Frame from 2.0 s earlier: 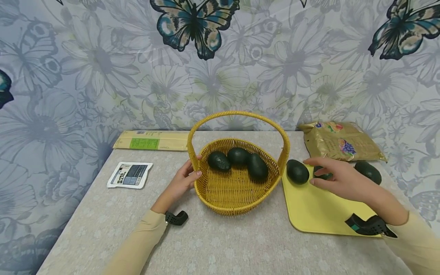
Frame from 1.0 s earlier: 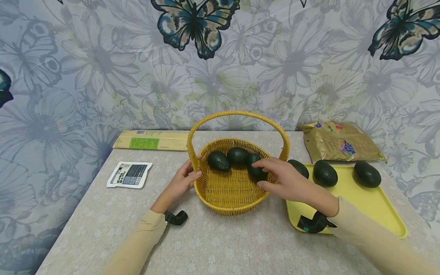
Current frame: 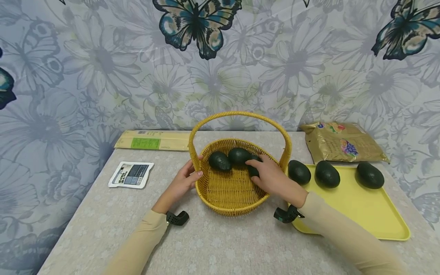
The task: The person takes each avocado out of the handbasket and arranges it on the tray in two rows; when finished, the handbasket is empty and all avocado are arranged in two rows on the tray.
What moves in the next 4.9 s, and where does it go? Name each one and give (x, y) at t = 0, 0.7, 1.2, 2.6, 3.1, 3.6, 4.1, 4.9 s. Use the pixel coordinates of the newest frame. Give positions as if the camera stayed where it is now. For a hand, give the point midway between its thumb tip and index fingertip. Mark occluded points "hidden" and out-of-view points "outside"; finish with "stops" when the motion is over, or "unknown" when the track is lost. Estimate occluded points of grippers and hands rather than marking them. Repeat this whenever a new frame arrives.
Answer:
dark green avocado: (257, 167) (256, 168) (256, 169) (272, 186) (293, 191) (306, 197) (306, 206) (303, 209)
right hand: (243, 169) (243, 170) (242, 170) (263, 182) (282, 187) (296, 190) (296, 198) (292, 199)

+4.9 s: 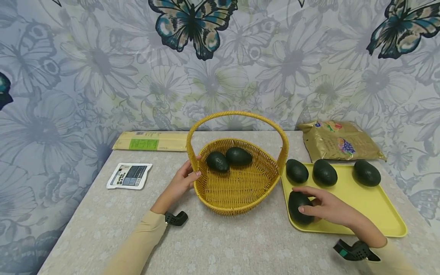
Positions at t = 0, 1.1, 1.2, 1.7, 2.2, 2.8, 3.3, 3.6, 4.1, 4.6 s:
right hand: (290, 197) (293, 197) (293, 198) (293, 201) (295, 198) (296, 180) (265, 178) (244, 170) (219, 158) (206, 159)

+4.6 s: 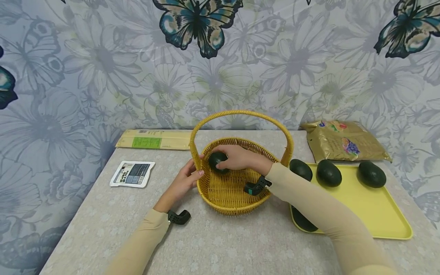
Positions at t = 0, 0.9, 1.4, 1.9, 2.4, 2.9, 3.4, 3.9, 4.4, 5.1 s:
dark green avocado: (219, 162) (217, 168) (216, 169) (219, 169) (230, 167) (246, 167) (270, 179) (300, 185) (322, 184) (336, 197)
right hand: (209, 158) (205, 165) (204, 168) (207, 168) (217, 165) (234, 165) (258, 176) (290, 181) (313, 177) (328, 188)

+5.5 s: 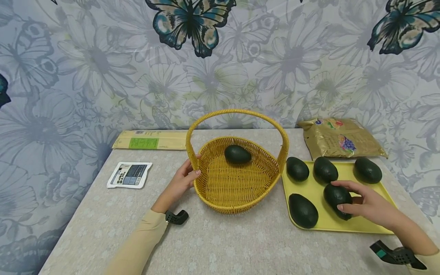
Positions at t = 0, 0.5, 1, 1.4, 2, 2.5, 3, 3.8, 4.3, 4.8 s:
dark green avocado: (338, 201) (339, 206) (341, 211) (341, 209) stops
right hand: (328, 194) (327, 199) (329, 205) (330, 201) (329, 197) (331, 197) (336, 189) (300, 175) (248, 178) (220, 163)

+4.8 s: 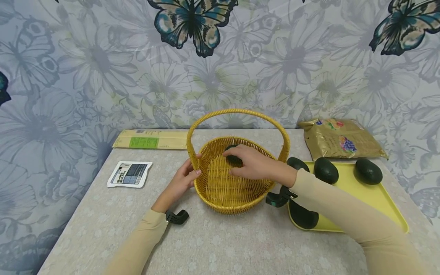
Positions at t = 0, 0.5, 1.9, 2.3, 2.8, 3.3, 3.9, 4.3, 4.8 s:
dark green avocado: (236, 155) (236, 154) (232, 166) (232, 165) (233, 164) (242, 168) (272, 179) (298, 188) (333, 185)
right hand: (221, 163) (220, 151) (218, 164) (217, 163) (219, 161) (226, 165) (257, 175) (283, 184) (319, 181)

